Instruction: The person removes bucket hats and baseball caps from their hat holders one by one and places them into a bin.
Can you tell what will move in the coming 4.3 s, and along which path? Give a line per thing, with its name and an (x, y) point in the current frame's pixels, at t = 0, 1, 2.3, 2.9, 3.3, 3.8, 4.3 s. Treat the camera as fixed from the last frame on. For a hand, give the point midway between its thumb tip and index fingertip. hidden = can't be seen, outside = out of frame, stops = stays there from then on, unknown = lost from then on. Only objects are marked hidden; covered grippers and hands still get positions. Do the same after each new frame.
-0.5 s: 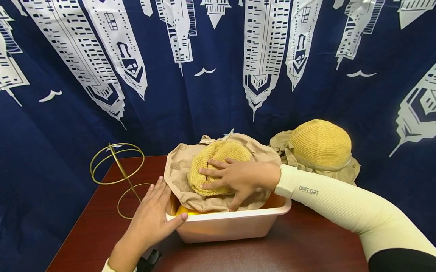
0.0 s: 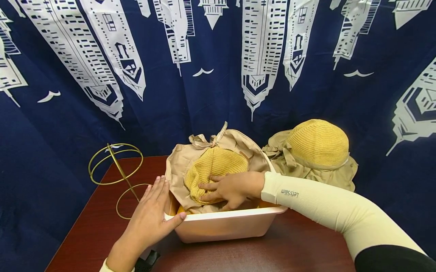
yellow straw hat with beige brim and bow: (215, 172) (217, 175) (203, 190) (211, 190) (212, 190) (214, 191) (211, 198)
right hand: (213, 205) (219, 143) (209, 200) (193, 172) (184, 164) (210, 180) (203, 196)

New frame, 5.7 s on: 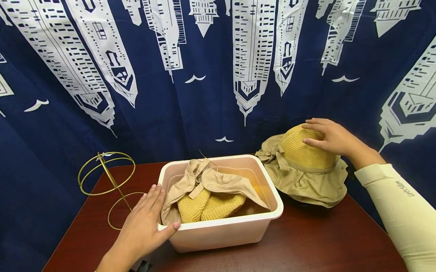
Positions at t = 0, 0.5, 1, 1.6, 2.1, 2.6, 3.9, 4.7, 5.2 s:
yellow straw hat with khaki brim and bow: (307, 157) (306, 157) (308, 158) (306, 161) (306, 161) (305, 160) (302, 160) (298, 159) (297, 155)
right hand: (308, 135) (302, 138) (299, 138) (297, 140) (299, 139) (299, 139) (297, 138) (297, 140) (298, 135)

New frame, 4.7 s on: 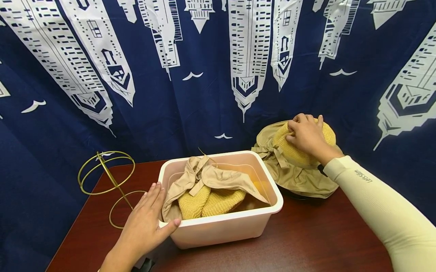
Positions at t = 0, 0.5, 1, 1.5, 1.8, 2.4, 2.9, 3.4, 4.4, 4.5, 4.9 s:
yellow straw hat with khaki brim and bow: (297, 153) (296, 149) (295, 141) (288, 129) (275, 126) (220, 152) (215, 170) (213, 169) (211, 169) (211, 171) (204, 176)
right hand: (296, 134) (297, 130) (296, 124) (290, 111) (277, 110) (224, 144) (213, 176) (208, 160) (207, 159) (206, 167) (201, 195)

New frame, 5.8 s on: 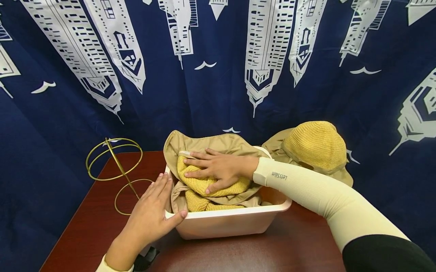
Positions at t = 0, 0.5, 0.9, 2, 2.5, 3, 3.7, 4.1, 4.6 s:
yellow straw hat with khaki brim and bow: (213, 174) (212, 177) (214, 179) (213, 184) (218, 180) (217, 178) (218, 183) (216, 184) (215, 187)
right hand: (200, 184) (198, 188) (199, 190) (200, 192) (200, 157) (195, 146) (204, 177) (203, 182) (204, 188)

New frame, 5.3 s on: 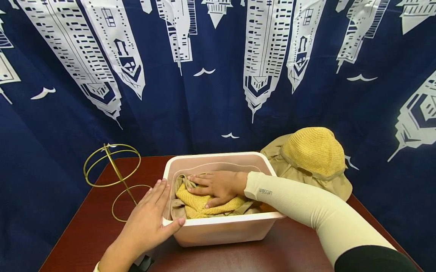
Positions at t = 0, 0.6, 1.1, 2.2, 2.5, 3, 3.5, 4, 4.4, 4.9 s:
yellow straw hat with khaki brim and bow: (211, 199) (218, 191) stops
right hand: (202, 198) (207, 177) (242, 152) (305, 144) (304, 146) (303, 145) (305, 145) (306, 140) stops

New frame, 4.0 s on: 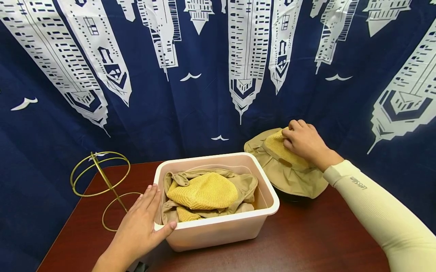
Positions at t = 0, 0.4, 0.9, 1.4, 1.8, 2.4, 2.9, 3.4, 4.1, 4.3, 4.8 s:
yellow straw hat with khaki brim and leather patch: (290, 158) (290, 158) (289, 156) (290, 152) (293, 148) (289, 157) (289, 157) (293, 148) (290, 130) (280, 130) (227, 147)
right hand: (291, 138) (290, 138) (291, 135) (297, 129) (303, 124) (292, 133) (293, 133) (300, 123) (296, 104) (282, 101) (229, 117)

